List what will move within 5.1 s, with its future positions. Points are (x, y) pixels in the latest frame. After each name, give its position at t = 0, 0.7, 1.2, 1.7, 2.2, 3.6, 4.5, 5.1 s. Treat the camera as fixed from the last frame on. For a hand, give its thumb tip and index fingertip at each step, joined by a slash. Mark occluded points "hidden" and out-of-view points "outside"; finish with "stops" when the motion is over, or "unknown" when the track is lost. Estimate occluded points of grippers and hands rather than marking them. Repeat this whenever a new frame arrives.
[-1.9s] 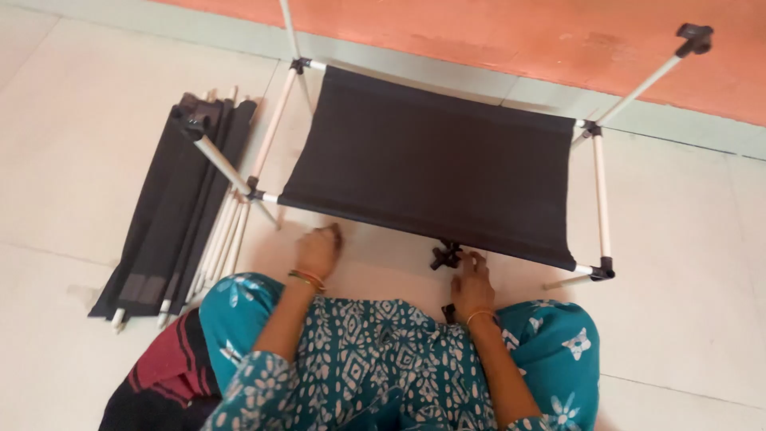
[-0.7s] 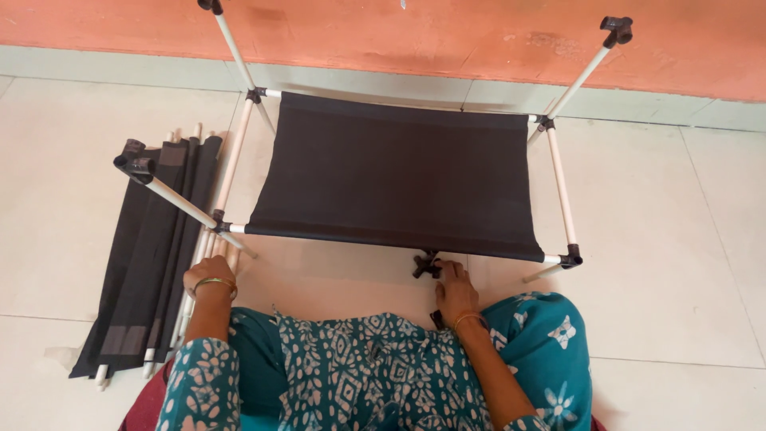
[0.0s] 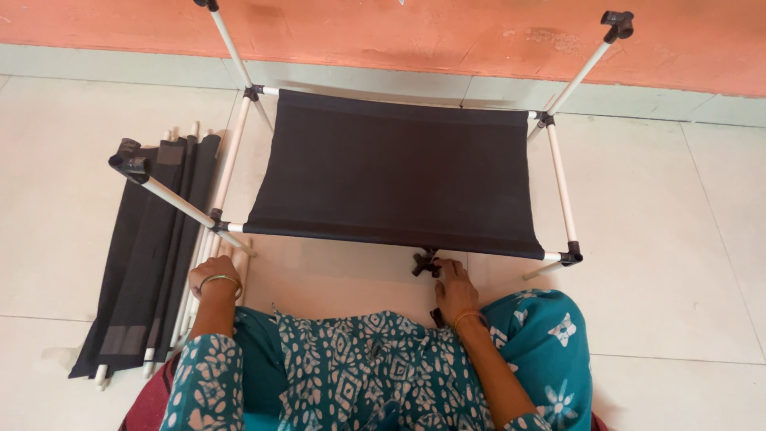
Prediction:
white plastic rod: hidden hidden hidden (353, 294) (390, 299) (386, 281) (406, 268) (441, 263)
left hand: (228, 282)/(221, 279) (230, 284)/(222, 283) (258, 277)/(253, 268) (362, 257)/(354, 267) (381, 270)/(383, 277) (385, 273)/(383, 271) (390, 283)/(389, 268) (386, 279)/(383, 265)
right hand: (440, 283)/(437, 261) (440, 285)/(438, 262) (440, 284)/(436, 262) (439, 284)/(433, 266) (424, 282)/(422, 266) (396, 298)/(391, 294) (405, 280)/(404, 269) (440, 269)/(439, 248)

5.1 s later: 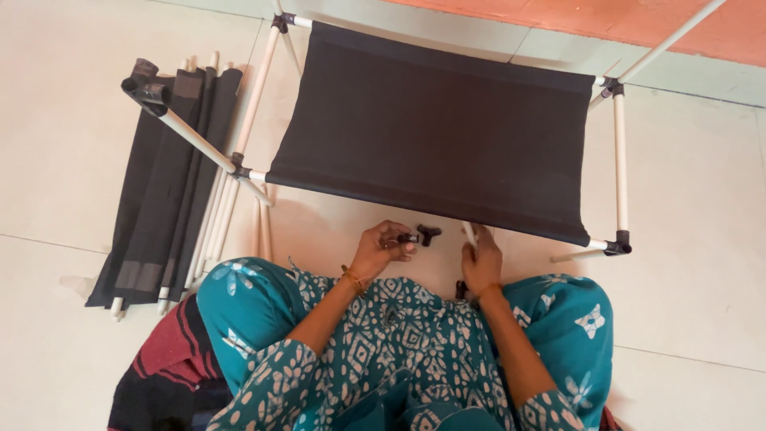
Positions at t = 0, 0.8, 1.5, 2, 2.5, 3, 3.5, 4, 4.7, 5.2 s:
white plastic rod: (470, 236) (452, 233) (449, 236) (446, 237) (444, 238) (440, 244) (427, 246) (431, 243) (441, 244) (430, 246)
black plastic corner connector: (402, 239) (401, 231) (397, 229) (399, 238) (399, 247) (406, 255) (405, 262) (405, 256) (422, 250) (414, 247)
left hand: (411, 247)/(408, 231) (406, 243)/(405, 220) (405, 236)/(403, 214) (392, 241)/(402, 228) (391, 246)/(401, 241) (395, 249)/(403, 252) (403, 255)/(415, 255) (402, 252)/(419, 244) (416, 258)/(429, 235) (417, 254)/(422, 236)
right hand: (468, 242)/(470, 219) (470, 251)/(464, 231) (463, 251)/(459, 234) (460, 253)/(457, 236) (450, 253)/(448, 242) (444, 257)/(443, 249) (422, 268)/(423, 262) (420, 271)/(420, 256) (419, 265)/(432, 256) (417, 265)/(422, 256)

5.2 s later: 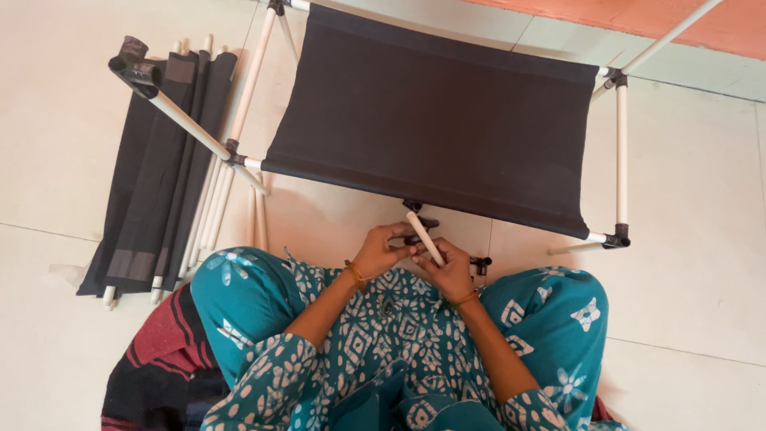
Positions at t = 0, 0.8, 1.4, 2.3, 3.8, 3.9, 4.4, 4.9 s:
white plastic rod: (426, 239) (420, 237) (416, 241) stops
black plastic corner connector: (410, 239) (390, 210) (386, 211) (377, 215) stops
left hand: (414, 247)/(419, 229) (387, 213)/(390, 203) (380, 208)/(385, 202) (369, 206)/(381, 205) (380, 205)/(387, 207) (381, 205)/(387, 207) (371, 199)/(386, 205) (372, 200)/(386, 208)

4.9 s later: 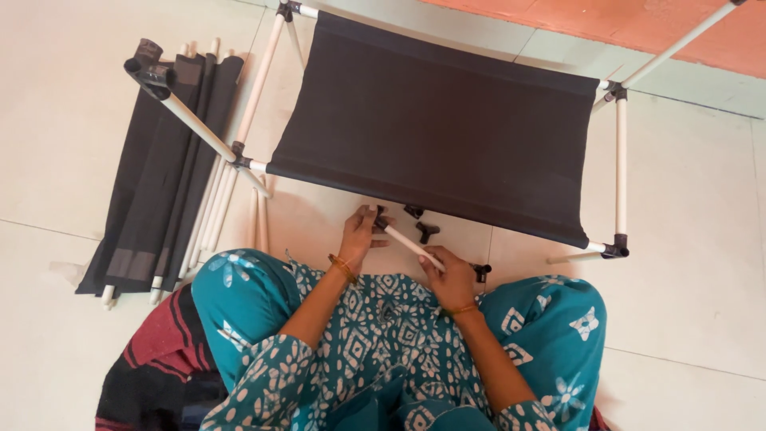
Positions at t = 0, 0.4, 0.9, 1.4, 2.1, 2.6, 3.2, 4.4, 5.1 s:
white plastic rod: (414, 247) (411, 247) (410, 249) (557, 258) (713, 237) (707, 221) (699, 221) (707, 217) (740, 205)
black plastic corner connector: (379, 220) (383, 222) (383, 224) (580, 227) outside outside outside outside outside
left hand: (373, 204)/(386, 212) (377, 207)/(390, 218) (372, 202)/(390, 203) (381, 208)/(394, 211) (384, 212)/(393, 216) (387, 217)/(395, 220) (392, 218)/(398, 222) outside outside
right hand: (423, 257)/(425, 253) (425, 259)/(422, 259) (425, 261)/(421, 255) (545, 263)/(547, 255) (691, 234)/(696, 228) (684, 226)/(683, 218) (677, 222)/(681, 217) (681, 230)/(696, 220) (654, 208)/(649, 202)

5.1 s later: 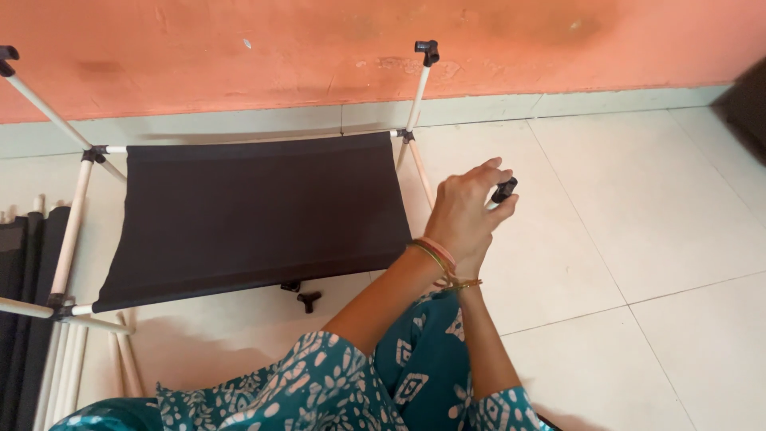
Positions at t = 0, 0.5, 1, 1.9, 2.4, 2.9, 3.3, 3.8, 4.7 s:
white plastic rod: (491, 202) (480, 222) (482, 223) (469, 233) (470, 236) (472, 228) stops
black plastic corner connector: (505, 189) (496, 189) (501, 185) (479, 193) (490, 190) (487, 192) (487, 186) (490, 190) (485, 200)
left hand: (515, 199)/(510, 180) (495, 196)/(508, 176) (488, 200)/(493, 158) (437, 260)/(430, 256) stops
right hand: (458, 220)/(455, 217) (454, 220)/(464, 245) (460, 221)/(464, 245) (478, 159)/(465, 181) (498, 169)/(498, 191) (522, 165)/(472, 178) (476, 178)/(480, 175) (504, 176)/(484, 170) (474, 157)/(460, 184)

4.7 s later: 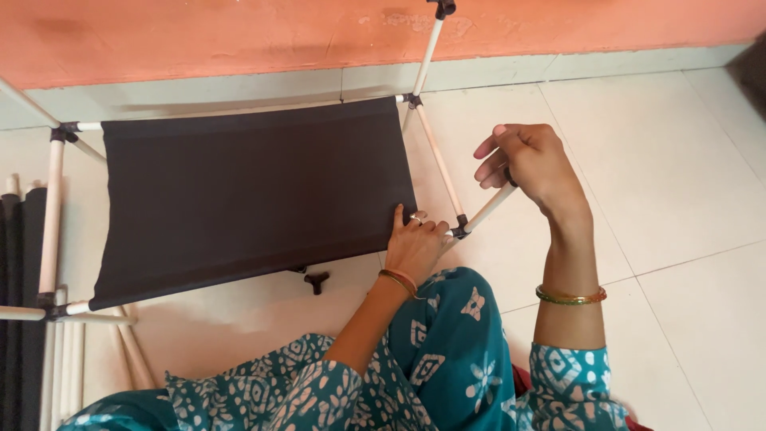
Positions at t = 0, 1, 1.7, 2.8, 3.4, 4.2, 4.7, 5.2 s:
black plastic corner connector: (512, 175) (525, 163) (516, 174) stops
right hand: (501, 126)/(484, 157) (573, 101)/(501, 126) (534, 149)/(524, 186) (529, 142)/(505, 178) (529, 149)/(526, 187) stops

